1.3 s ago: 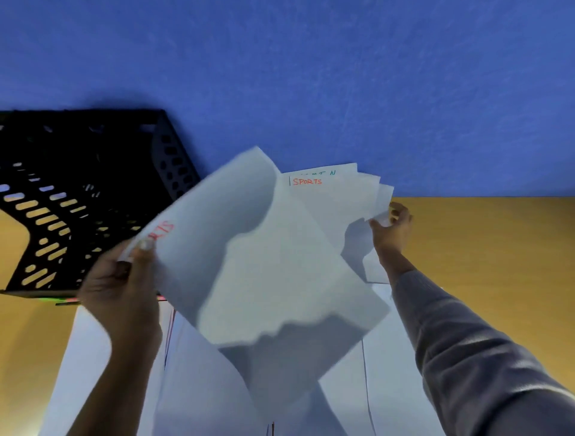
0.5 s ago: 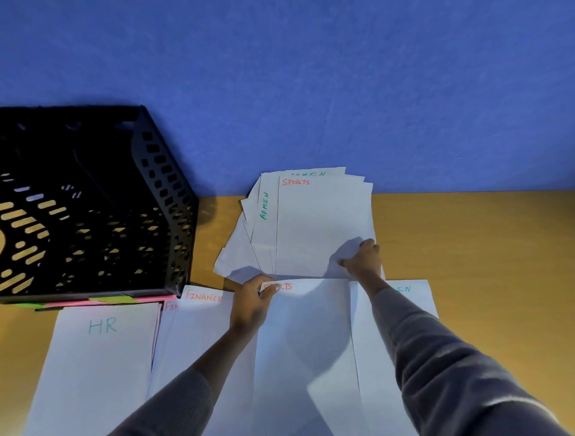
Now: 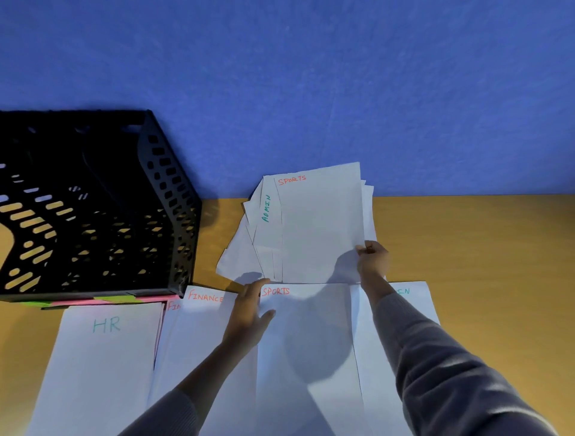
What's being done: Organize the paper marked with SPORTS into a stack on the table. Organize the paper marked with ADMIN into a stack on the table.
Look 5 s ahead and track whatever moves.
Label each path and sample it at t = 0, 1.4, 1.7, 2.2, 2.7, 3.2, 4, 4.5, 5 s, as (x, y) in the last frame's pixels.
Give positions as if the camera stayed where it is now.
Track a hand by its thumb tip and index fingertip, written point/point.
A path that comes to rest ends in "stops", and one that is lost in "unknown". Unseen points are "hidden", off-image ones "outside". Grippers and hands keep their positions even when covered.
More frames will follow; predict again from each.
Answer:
white sheet marked SPORTS: (321, 227) (309, 358) (309, 358) (309, 358) (309, 358) hidden hidden hidden hidden
white sheet marked ADMIN: (270, 216) (270, 216) (270, 216) (270, 216) (317, 219) (330, 268) (451, 300) (458, 388) (419, 353)
white sheet marked ADMIN: (315, 174) (315, 174) (315, 174) (315, 174) (315, 174) (325, 224) (319, 324) (310, 324) (322, 320)
left hand: (278, 310)/(269, 283) (267, 353)/(255, 320) (276, 305)/(264, 278) (303, 285)/(298, 276) (307, 273)/(302, 249) (286, 324)/(288, 310) (282, 389)/(287, 383) (270, 395)/(275, 390) (290, 401)/(301, 379)
right hand: (362, 254)/(358, 246) (358, 394)/(369, 371) (330, 385)/(337, 352) (321, 397)/(316, 355) (322, 393)/(318, 353) (403, 284)/(387, 291) (479, 361)/(481, 371) outside (395, 421)/(400, 430)

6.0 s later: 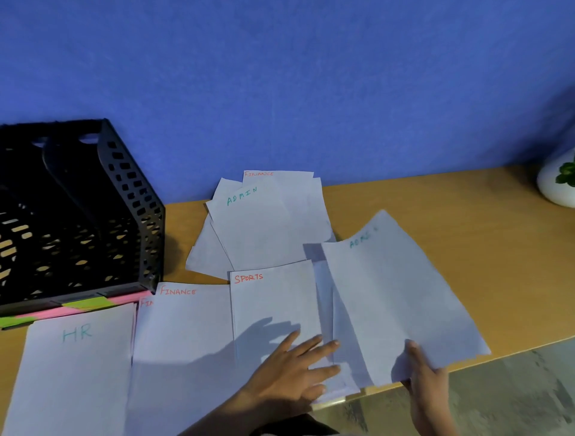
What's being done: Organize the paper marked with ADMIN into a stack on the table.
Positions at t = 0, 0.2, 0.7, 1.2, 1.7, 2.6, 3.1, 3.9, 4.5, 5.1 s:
white sheet marked ADMIN: (400, 301) (403, 310) (382, 297) (382, 297) (382, 297) (382, 297) (382, 297) hidden hidden hidden
white sheet marked ADMIN: (259, 229) (259, 229) (259, 229) (258, 221) (250, 198) (247, 284) (330, 309) (378, 362) (378, 362) hidden
white sheet marked ADMIN: hidden hidden hidden hidden hidden (206, 235) (227, 305) (261, 303) (366, 286) (380, 315)
left hand: (327, 397)/(339, 375) (299, 348)/(309, 331) (247, 259)/(236, 246) (255, 261)/(218, 242) (219, 220)/(220, 227) (211, 268)/(191, 292) (182, 282)/(164, 310) (222, 279)/(200, 304) (261, 288)/(255, 283) (250, 254)/(248, 248)
right hand: (403, 344)/(399, 354) (402, 353)/(401, 357) (408, 343)/(457, 362) (377, 341)/(395, 348) (352, 347)/(365, 327) (298, 284)/(318, 301) (381, 298)/(377, 302) (380, 303)/(389, 292) (400, 289)/(396, 292) (409, 315)/(423, 307)

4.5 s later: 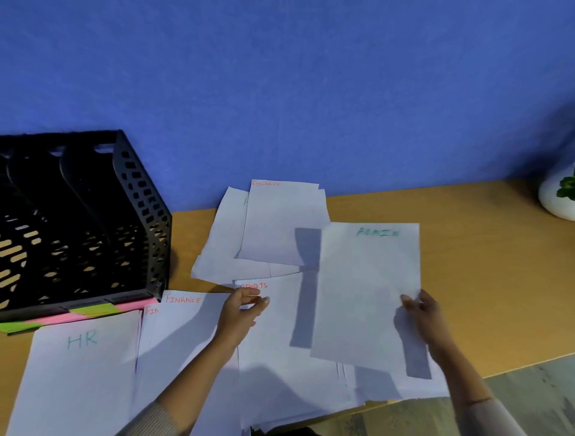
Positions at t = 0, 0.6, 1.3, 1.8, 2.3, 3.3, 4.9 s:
white sheet marked ADMIN: (370, 297) (382, 329) stops
white sheet marked FINANCE: (282, 223) (282, 223) (282, 223) (257, 272) (203, 372) (204, 363) (204, 363)
white sheet marked HR: (220, 238) (220, 238) (220, 238) (220, 238) (220, 238) (220, 238) (232, 228)
left hand: (267, 297)/(260, 292) (255, 262)/(253, 257) (260, 239)/(252, 241) (223, 281)/(222, 274) (143, 435)/outside (199, 386)/(191, 364) (195, 236)/(186, 235)
right hand: (404, 299)/(400, 303) (413, 327)/(427, 319) (384, 325)/(397, 313) (313, 280)/(304, 291) (245, 362)/(252, 335) (257, 324)/(259, 304) (338, 242)/(337, 245)

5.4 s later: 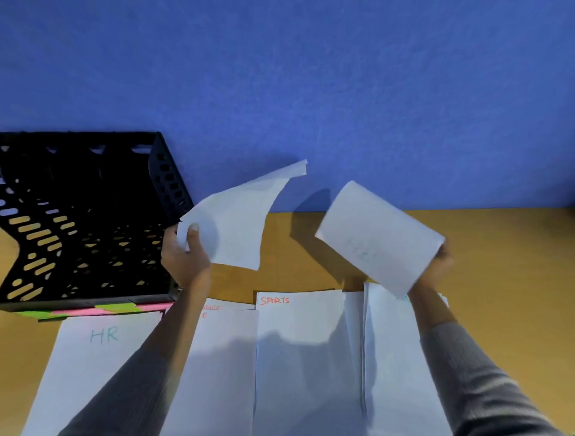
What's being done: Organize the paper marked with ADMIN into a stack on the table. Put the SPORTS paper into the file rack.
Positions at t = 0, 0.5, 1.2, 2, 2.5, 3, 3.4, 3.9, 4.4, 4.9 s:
white sheet marked HR: (235, 220) (263, 304) outside (170, 420) (74, 435) (70, 426) hidden hidden hidden hidden
white sheet marked HR: (383, 257) (462, 280) (280, 378) (196, 385) (92, 417) (89, 407) (91, 407) (72, 419) stops
stack of SPORTS papers: (305, 360) (305, 360) (305, 360) (305, 360) (305, 360) (305, 360) (305, 360) (305, 360) (295, 379) (299, 376)
left hand: (192, 226)/(188, 226) (211, 327)/(209, 319) (211, 386)/(227, 400) (110, 432)/(113, 416) outside outside outside outside outside/(211, 413) outside/(215, 411)

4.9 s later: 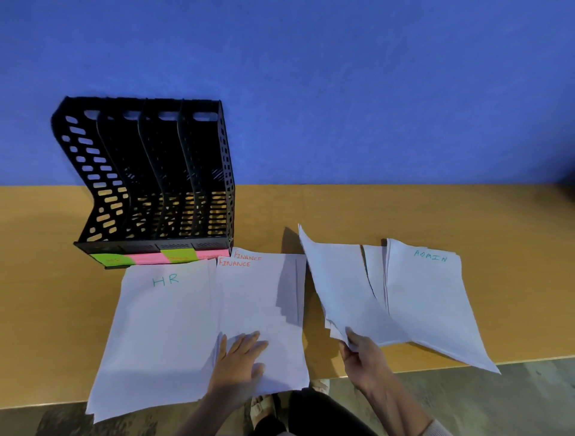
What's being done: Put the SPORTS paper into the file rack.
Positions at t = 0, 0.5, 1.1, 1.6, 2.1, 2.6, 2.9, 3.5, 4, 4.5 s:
stack of SPORTS papers: (346, 292) (317, 278) (309, 271) (286, 301) (286, 295) (286, 285) (293, 272) (243, 270) (107, 228) (107, 171)
left hand: (261, 357)/(267, 335) (227, 278)/(230, 270) (252, 261)/(251, 257) (228, 303)/(228, 296) (235, 305)/(230, 294) (231, 299)/(227, 291) (223, 283)/(215, 280) (199, 287)/(198, 289) (57, 242)/(73, 256) (63, 198)/(77, 179)
right hand: (341, 331)/(341, 326) (354, 310)/(356, 315) (343, 291)/(344, 277) (331, 304)/(330, 292) (318, 310)/(322, 296) (327, 293)/(327, 285) (335, 275)/(330, 269) (280, 294)/(275, 284) (295, 303)/(288, 300) (349, 317)/(340, 318)

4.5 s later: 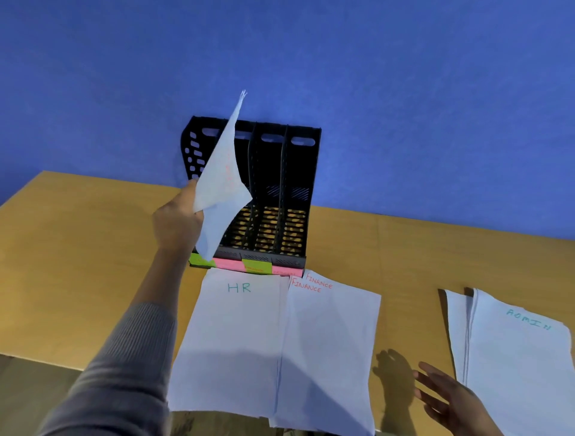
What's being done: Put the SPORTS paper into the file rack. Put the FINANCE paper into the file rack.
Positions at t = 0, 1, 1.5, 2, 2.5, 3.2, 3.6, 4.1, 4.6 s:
stack of SPORTS papers: (220, 184) (228, 185) (225, 193) (241, 215) stops
stack of FINANCE papers: (328, 352) (328, 352) (328, 352) (328, 352) (328, 352) (330, 351) (369, 334) (384, 328) (372, 314)
left hand: (187, 204)/(198, 189) (217, 210)/(216, 204) (220, 207)/(215, 207) (275, 284)/(255, 274) (286, 334)/(265, 305) (284, 333)/(262, 305) (289, 332)/(269, 305) (350, 286)/(338, 268) (312, 289)/(305, 285)
right hand: (429, 372)/(417, 370) (419, 372)/(411, 377) (408, 365)/(400, 365) (379, 352)/(377, 328) (348, 355)/(369, 321) (349, 354)/(364, 337) (389, 329)/(391, 321) (389, 310)/(388, 307) (408, 293)/(413, 272)

